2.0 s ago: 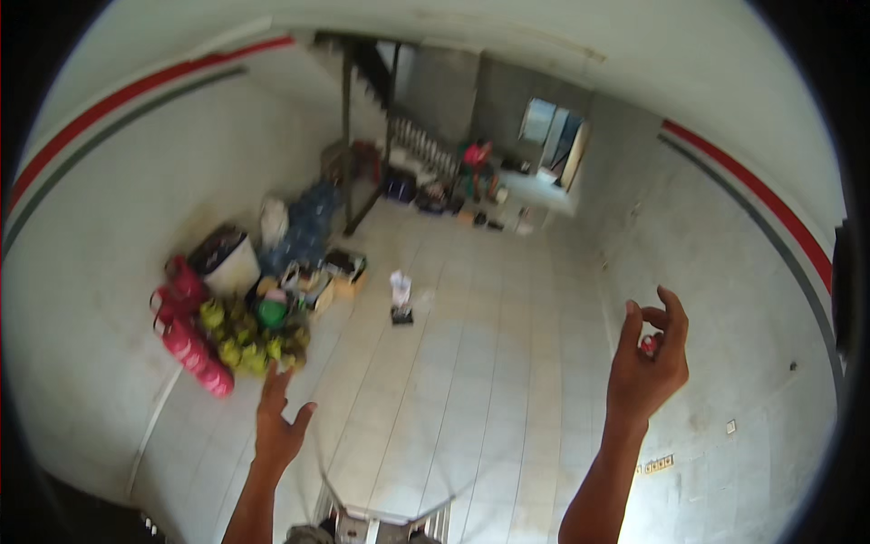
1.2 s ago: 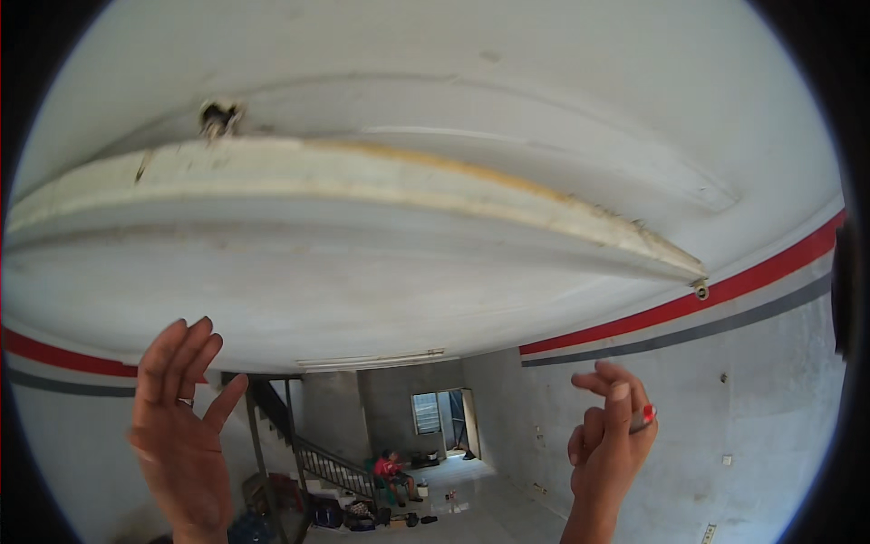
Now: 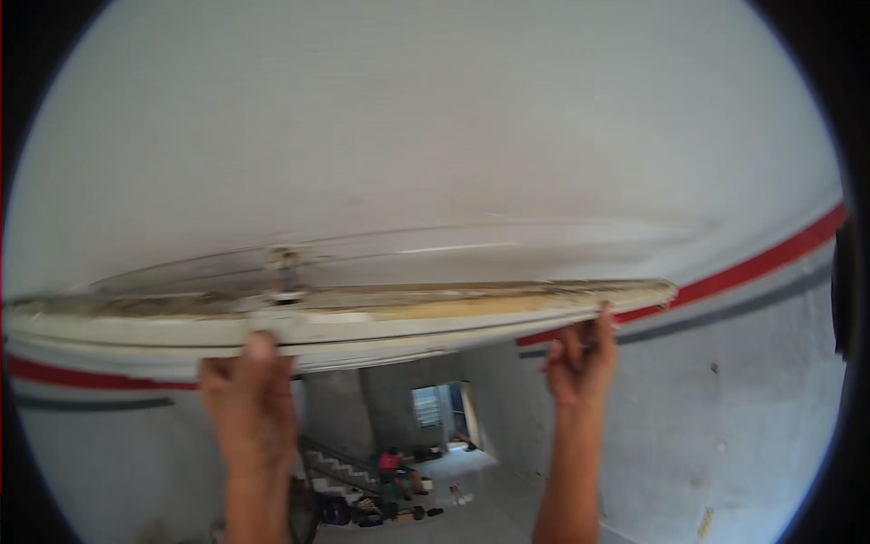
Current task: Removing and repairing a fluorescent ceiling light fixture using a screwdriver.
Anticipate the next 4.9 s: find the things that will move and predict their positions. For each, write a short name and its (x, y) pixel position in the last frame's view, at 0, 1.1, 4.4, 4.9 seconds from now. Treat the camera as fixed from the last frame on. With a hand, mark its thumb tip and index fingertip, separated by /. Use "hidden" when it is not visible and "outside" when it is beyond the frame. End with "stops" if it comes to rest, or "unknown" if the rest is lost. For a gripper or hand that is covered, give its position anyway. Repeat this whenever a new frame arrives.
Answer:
red and clear tester screwdriver: (587, 350) (614, 346) (619, 350) (608, 374)
long cream fluorescent light housing: (283, 316) (332, 310) (352, 242) (352, 242)
long narrow metal cover strip: (283, 347) (311, 342) (415, 347) (322, 440)
left hand: (253, 341)/(231, 326) (301, 341)/(279, 290) unknown
right hand: (611, 307)/(590, 315) (608, 320)/(594, 318) (663, 312)/(637, 314) (643, 339)/(620, 338)

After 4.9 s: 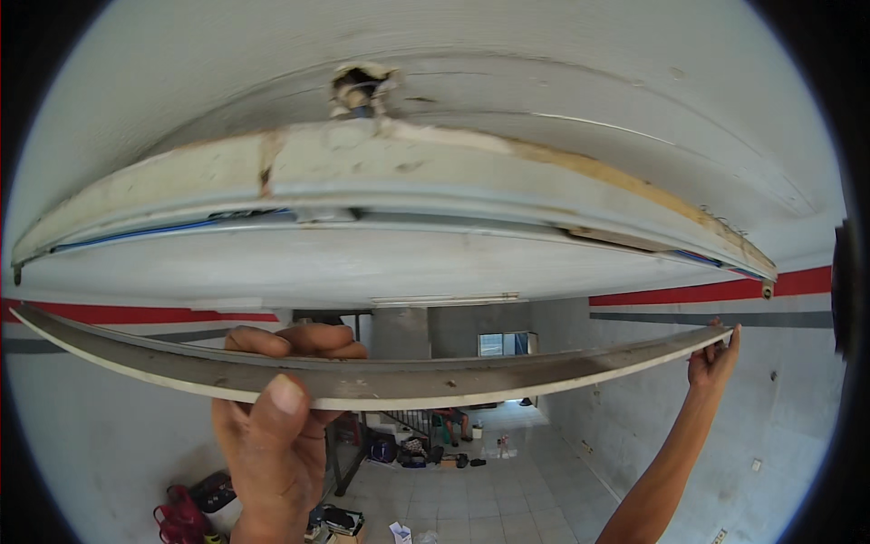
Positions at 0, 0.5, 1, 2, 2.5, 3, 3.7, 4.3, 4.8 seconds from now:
red and clear tester screwdriver: (699, 356) (611, 469) outside outside outside outside (462, 475) (554, 433) hidden
long cream fluorescent light housing: (326, 170) (326, 170) (326, 170) (326, 170) (326, 170) (326, 170) (326, 170) (326, 170) (222, 193)
long narrow metal cover strip: (394, 385) (357, 511) outside hidden hidden hidden hidden hidden hidden
left hand: (279, 378)/(271, 340) (283, 505)/(272, 477) outside unknown
right hand: (739, 326)/(716, 318) (636, 437)/(624, 427) outside outside outside outside (475, 459)/(468, 457) (623, 430)/(586, 392) unknown

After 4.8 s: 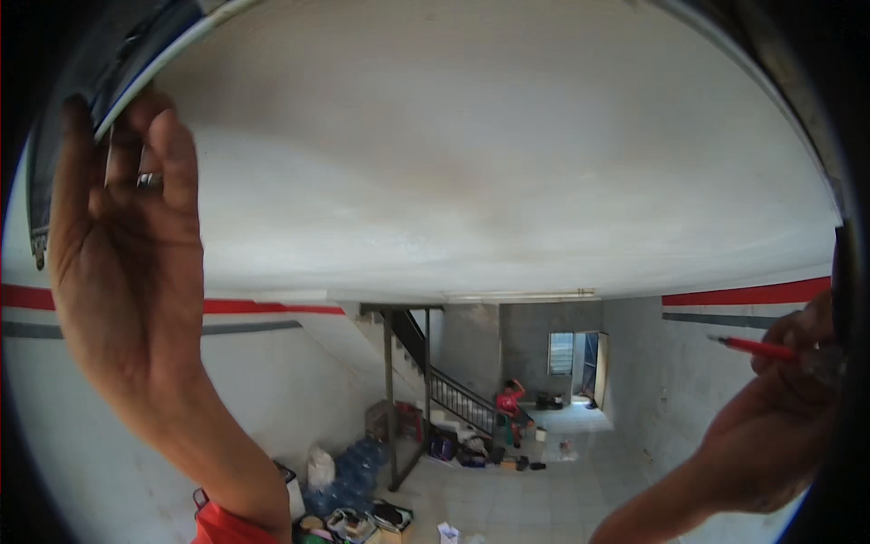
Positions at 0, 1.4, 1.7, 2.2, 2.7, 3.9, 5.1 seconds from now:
red and clear tester screwdriver: hidden (703, 153) (740, 182) (770, 201) (770, 223) (626, 250) (594, 151)
long cream fluorescent light housing: (150, 41) (303, 46) (310, 34) (454, 74) (476, 88) (452, 10) (425, 63)
blue electrical wire: hidden (192, 129) (192, 129) (192, 129) (192, 129) (96, 176) (184, 189)
left hand: (72, 167)/(109, 87) (104, 190)/(144, 135) (91, 195)/(145, 104) (419, 144)/(345, 97) (423, 131)/(389, 97) (162, 146)/(143, 71) (208, 178)/(209, 176)

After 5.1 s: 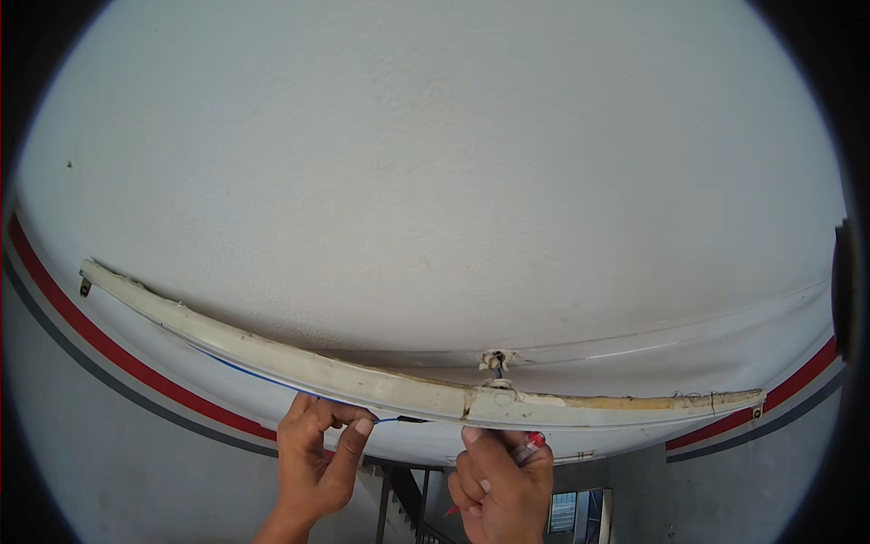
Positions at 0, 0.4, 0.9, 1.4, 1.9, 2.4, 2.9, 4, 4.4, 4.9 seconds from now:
red and clear tester screwdriver: (525, 449) (520, 437) (518, 454) (515, 456) (510, 452) (533, 491) (501, 498) (527, 489) (536, 494) (515, 484)
blue electrical wire: (319, 397) (309, 401) (294, 406) (305, 399) (299, 403) (307, 410) (303, 399) (299, 428) (306, 431) (310, 402)
left hand: (367, 420)/(366, 419) (368, 402)/(369, 390) (384, 439)/(374, 412) (384, 442)/(390, 430) (383, 436)/(385, 427) (385, 436)/(394, 428) (388, 437)/(388, 424) (387, 464)/(381, 474) (400, 445)/(401, 435) (394, 426)/(394, 411)
right hand: (477, 434)/(464, 446) (465, 420)/(471, 430) (465, 426)/(464, 425) (462, 428)/(460, 432) (461, 425)/(457, 425) (485, 452)/(479, 437) (504, 521)/(510, 491) (473, 505)/(476, 484) (485, 446)/(463, 428) (472, 431)/(463, 426)

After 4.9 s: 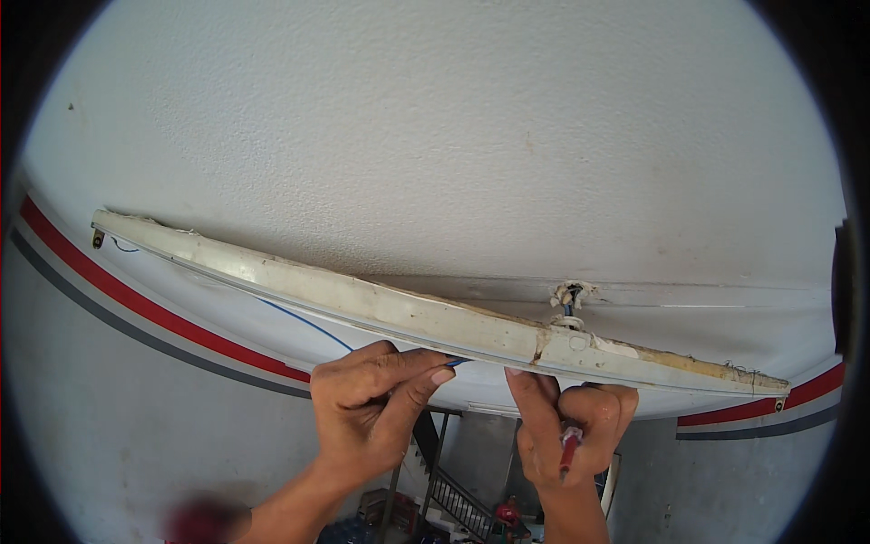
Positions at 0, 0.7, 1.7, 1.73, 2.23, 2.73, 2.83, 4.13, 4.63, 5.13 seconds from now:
red and clear tester screwdriver: (570, 446) (592, 433) (605, 440) (599, 434) (593, 428) (586, 441) (586, 440) hidden (633, 465) (685, 464)
long cream fluorescent light housing: (544, 348) (550, 352) (560, 353) (559, 353) (560, 350) (552, 354) (550, 352) (460, 284) (605, 375) (584, 369)
blue electrical wire: (343, 343) (348, 348) (344, 371) (344, 372) (344, 364) (352, 362) (350, 367) (345, 288) (352, 343) (500, 383)
left hand: (441, 372)/(443, 355) (450, 398)/(450, 380) (455, 410)/(460, 396) (455, 411)/(460, 398) (442, 407)/(451, 395) (446, 394)/(453, 380) (449, 394)/(455, 379) (507, 408)/(500, 370) (492, 378)/(485, 371) (451, 368)/(456, 365)
right hand: (526, 382)/(521, 375) (538, 385)/(521, 364) (537, 395)/(533, 378) (536, 393)/(529, 375) (542, 388)/(534, 373) (532, 389)/(513, 377) (526, 388)/(513, 377) (603, 381)/(617, 367) (572, 407)/(558, 398) (645, 429)/(649, 412)

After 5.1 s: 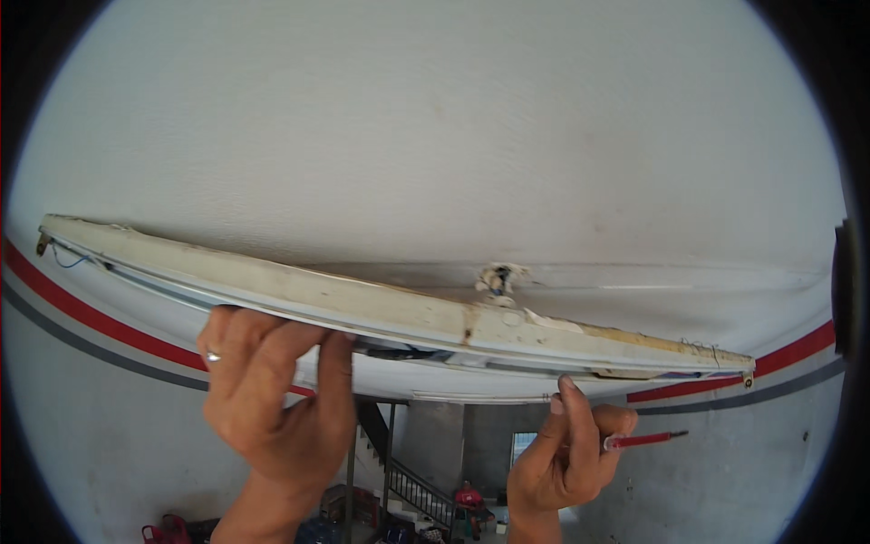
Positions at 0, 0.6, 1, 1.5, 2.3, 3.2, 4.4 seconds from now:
red and clear tester screwdriver: (617, 442) (670, 410) (698, 363) (614, 485) (700, 441) (665, 395) (669, 401)
long cream fluorescent light housing: (473, 335) (458, 316) (482, 343) (466, 327) (482, 325) (477, 333) (501, 343)
left hand: (331, 335)/(324, 329) (398, 430)/(381, 373) (415, 406)/(427, 325) (428, 383)/(447, 311) (438, 374)/(466, 310) (447, 396)/(459, 314) (511, 406)/(496, 313)
right hand: (566, 404)/(567, 385) (597, 373)/(622, 347) (630, 357)/(635, 334) (624, 502)/(643, 472) (732, 455)/(761, 439) (701, 442)/(736, 433) (697, 457)/(734, 454)

